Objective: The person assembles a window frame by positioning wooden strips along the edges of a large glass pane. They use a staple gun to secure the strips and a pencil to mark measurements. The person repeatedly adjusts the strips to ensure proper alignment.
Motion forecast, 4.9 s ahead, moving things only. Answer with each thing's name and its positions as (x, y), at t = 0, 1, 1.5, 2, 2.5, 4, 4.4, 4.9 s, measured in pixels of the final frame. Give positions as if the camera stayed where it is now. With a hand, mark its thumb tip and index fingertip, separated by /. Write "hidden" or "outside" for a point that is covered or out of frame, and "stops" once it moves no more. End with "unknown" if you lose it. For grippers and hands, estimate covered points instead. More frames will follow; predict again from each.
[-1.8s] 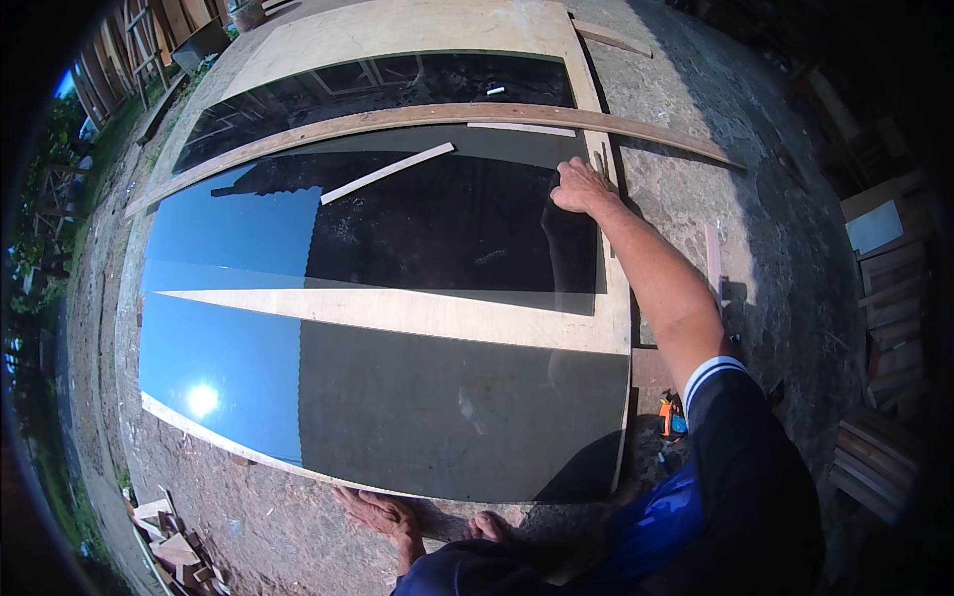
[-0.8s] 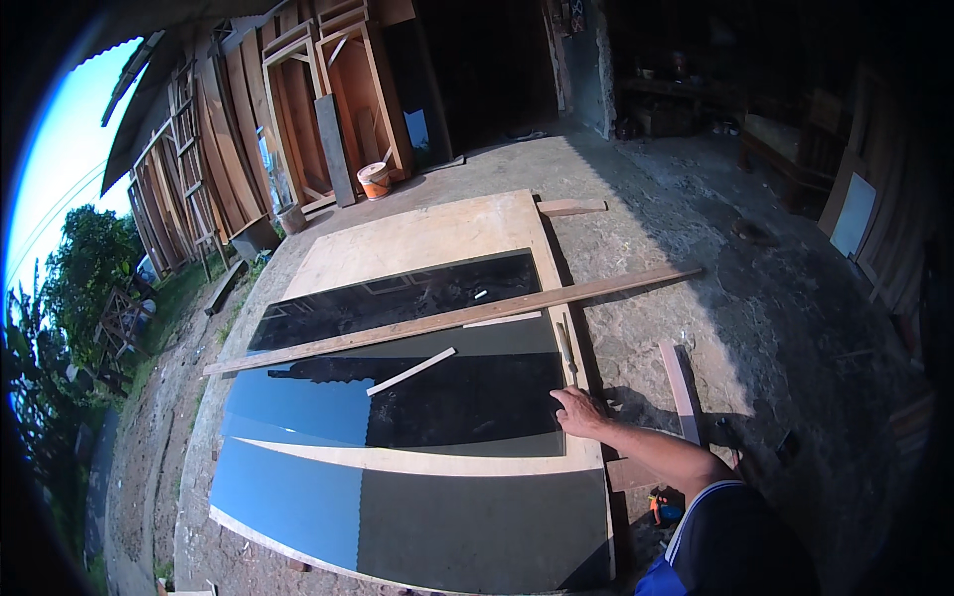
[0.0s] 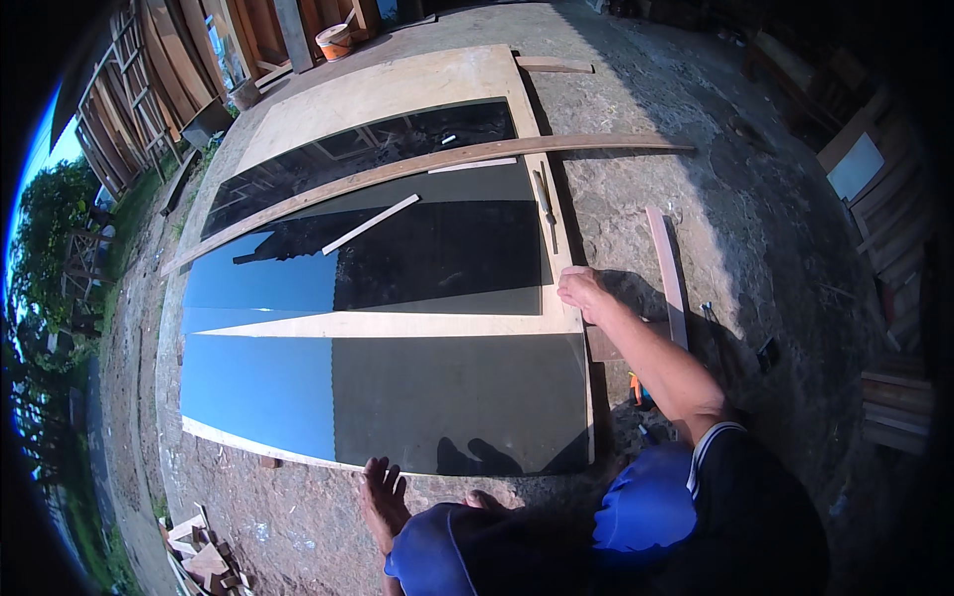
tinted glass pane: (373, 261) (354, 274) (377, 267) (391, 264) (393, 260) (371, 266) (387, 262) (359, 272)
short thin wooden stick: (371, 223) (371, 223) (371, 223) (412, 211) (326, 306) hidden hidden outside
left hand: (361, 473)/(375, 458) (388, 291)/(381, 289) (389, 237)/(367, 227) (406, 224)/(394, 215) (316, 344)/(311, 341) (410, 296)/(411, 317) (405, 293)/(412, 309) (413, 303)/(411, 310)
right hand: (561, 281)/(558, 279) (545, 302)/(552, 289) (549, 309)/(555, 296) (547, 313)/(551, 299) (543, 306)/(545, 302) (543, 302)/(544, 294) stops

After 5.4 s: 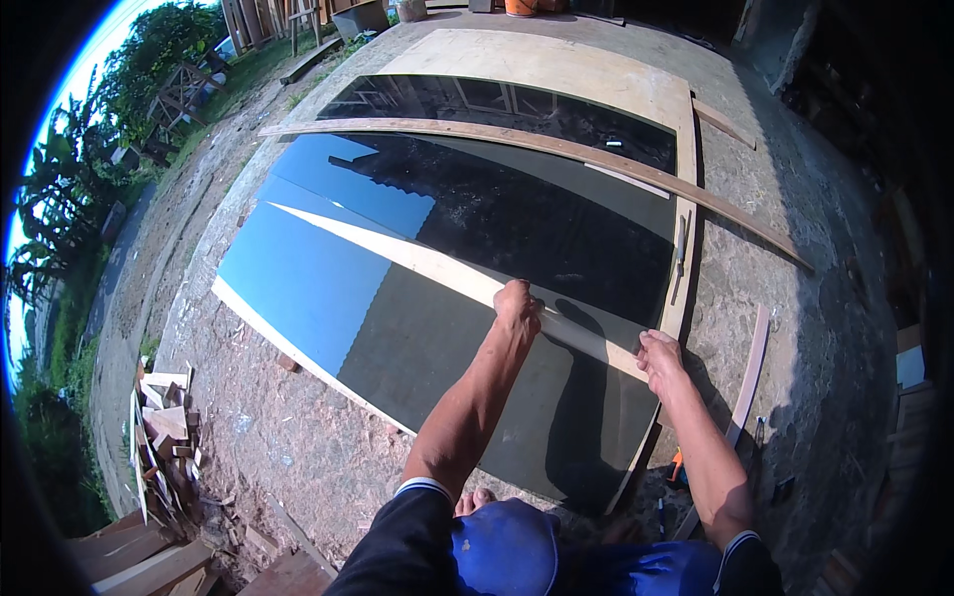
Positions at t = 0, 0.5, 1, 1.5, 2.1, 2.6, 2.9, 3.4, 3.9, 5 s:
tinted glass pane: (470, 221) (500, 236) (468, 250) (438, 254) (429, 262) (427, 269) (429, 271) (430, 277) (433, 281) (421, 298)
left hand: (522, 281)/(521, 288) (507, 292)/(509, 294) (497, 306)/(496, 307) (426, 282)/(428, 283) (435, 287)/(435, 294) (441, 301)/(442, 307) (443, 306)/(443, 311) (450, 317)/(449, 322) (452, 320)/(452, 325) (456, 356)/(455, 360)
right hand: (641, 333)/(644, 332) (630, 346)/(630, 349) (630, 366)/(633, 367) (619, 389)/(620, 392) (622, 399)/(625, 401) (632, 405)/(633, 407) (636, 407)/(637, 408) (645, 409)/(648, 409) (648, 409)/(652, 409) (653, 433)/(657, 437)

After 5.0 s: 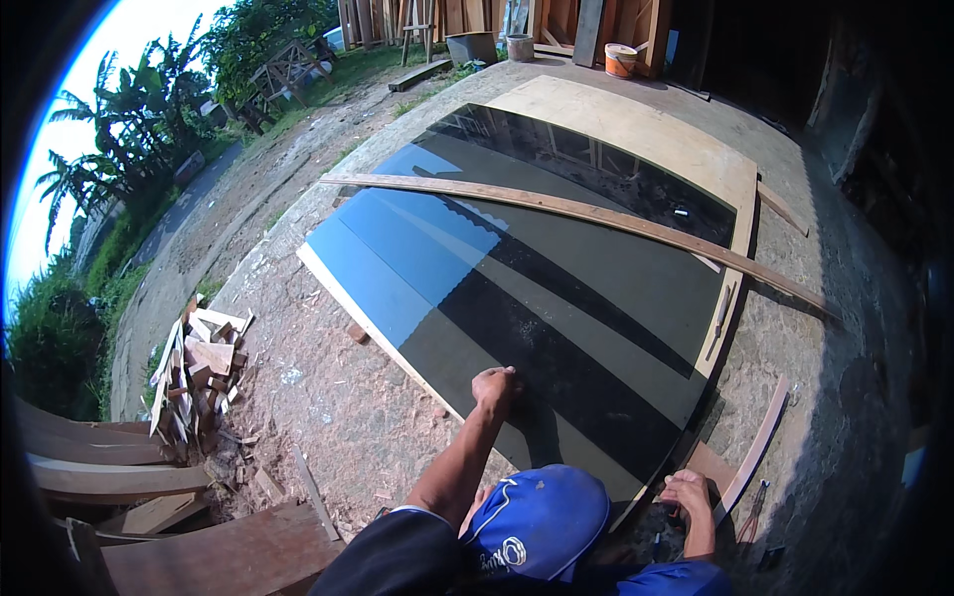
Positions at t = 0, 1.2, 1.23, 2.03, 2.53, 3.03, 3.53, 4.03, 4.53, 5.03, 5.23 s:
tinted glass pane: (495, 310) (486, 339) (486, 339) (486, 346) (519, 365) (547, 389) (543, 395) (535, 389) (535, 392) (545, 390) (549, 388)
left hand: (512, 367)/(510, 370) (507, 413)/(505, 417) (507, 414)/(505, 419) (506, 423)/(506, 429) (482, 419)/(479, 420) (488, 424)/(470, 392) (458, 407)/(456, 413) (460, 415)/(458, 414) (462, 440)/(451, 414) (539, 505)/(568, 484) (553, 498)/(576, 467)
right hand: (666, 476)/(669, 481) (667, 514)/(670, 517) (668, 515)/(670, 518) (668, 521)/(671, 524) (664, 518)/(665, 522) (649, 518)/(648, 530) (650, 516)/(659, 514) (579, 536)/(589, 516) (584, 535)/(598, 519) (589, 530)/(598, 525) (594, 526)/(606, 517)

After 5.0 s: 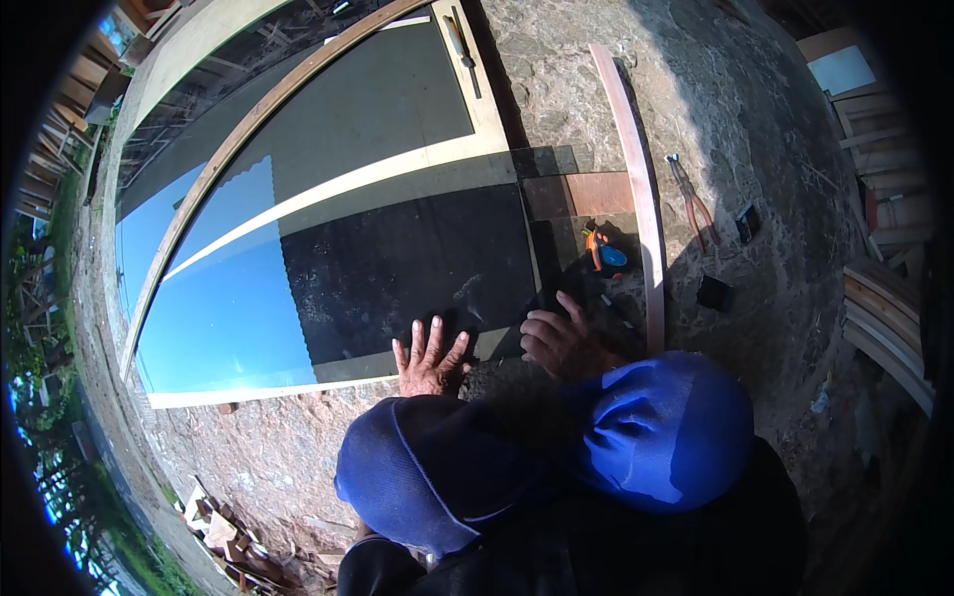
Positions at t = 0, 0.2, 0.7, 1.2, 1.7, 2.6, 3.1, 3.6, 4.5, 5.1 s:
tinted glass pane: (350, 286) (348, 283) (344, 258) (339, 267) (329, 272) (337, 278) (337, 278) (337, 278) (263, 300) (277, 298)
long wooden straightedge: (250, 119) (250, 119) (250, 119) (250, 119) (250, 119) (250, 119) (218, 168) (203, 177) (300, 102) (300, 102)
left hand: (467, 370)/(465, 332) (468, 356)/(453, 313) (465, 324)/(442, 280) (471, 325)/(440, 282) (471, 325)/(441, 286) (196, 353)/(205, 352) (155, 267)/(172, 260) (148, 224)/(162, 222) (160, 383)/(157, 393) (156, 382)/(157, 382)
right hand: (528, 353)/(530, 344) (529, 345)/(529, 331) (539, 286)/(538, 250) (574, 240)/(579, 220) (557, 269)/(556, 251) (551, 271)/(550, 231) (549, 199)/(531, 159) (559, 245)/(556, 196) (641, 209)/(621, 176) (608, 238)/(594, 192)

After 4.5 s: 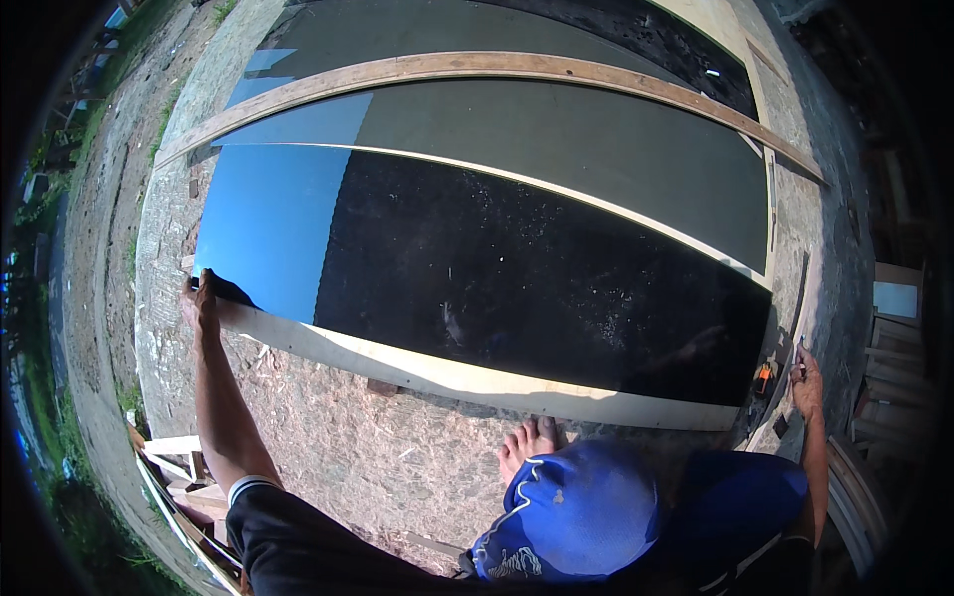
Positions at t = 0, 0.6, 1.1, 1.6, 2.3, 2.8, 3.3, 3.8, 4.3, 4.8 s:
tinted glass pane: (455, 256) (483, 268) (560, 265) (601, 287) (592, 291) (576, 282) (523, 266) (423, 244) (414, 232) (413, 236)
left hand: (205, 269)/(188, 277) (201, 265)/(198, 264) (266, 195)/(255, 179) (604, 260)/(612, 220) (605, 259)/(632, 214) (611, 262)/(627, 209) (631, 273)/(635, 218) (530, 188)/(515, 168) (488, 175)/(482, 165) (469, 170)/(464, 150)
right hand: (798, 373)/(798, 348) (787, 384)/(792, 355) (753, 405)/(757, 393) (730, 398)/(728, 391) (722, 390)/(720, 389) (720, 393)/(721, 392) (723, 289)/(734, 272) (721, 266)/(724, 257) stops

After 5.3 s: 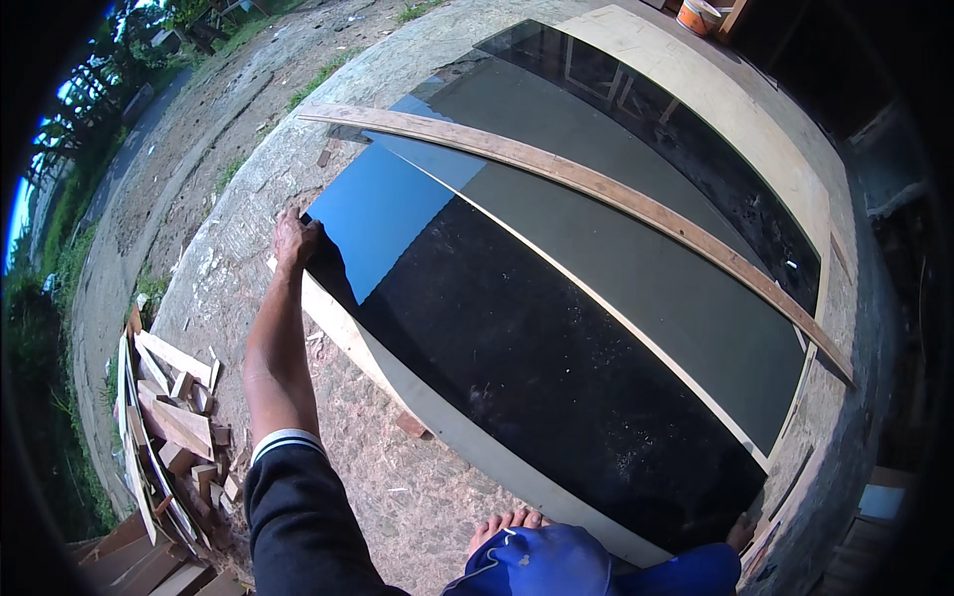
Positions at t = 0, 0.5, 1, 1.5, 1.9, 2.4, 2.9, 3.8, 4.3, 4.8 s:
tinted glass pane: (484, 316) (491, 333) (483, 330) (530, 381) (572, 379) stops
pinkish flat wooden strip: (786, 499) (786, 499) (786, 499) (786, 499) (786, 499) (782, 552) (782, 567) (744, 524) stops
left hand: (316, 222)/(297, 211) (314, 222)/(305, 216) (313, 220)/(306, 214) (320, 205)/(316, 195) (323, 193)/(311, 175) (510, 196)/(517, 162) (744, 433)/(762, 418) (737, 497)/(748, 466) (729, 502)/(745, 474) (730, 500)/(744, 472)
right hand: (747, 511)/(754, 513) (742, 519)/(740, 521) (744, 518)/(741, 520) (732, 521)/(737, 523) (737, 527)/(743, 529) (703, 581)/(714, 580) (698, 590)/(714, 587) (666, 583)/(687, 575) stops

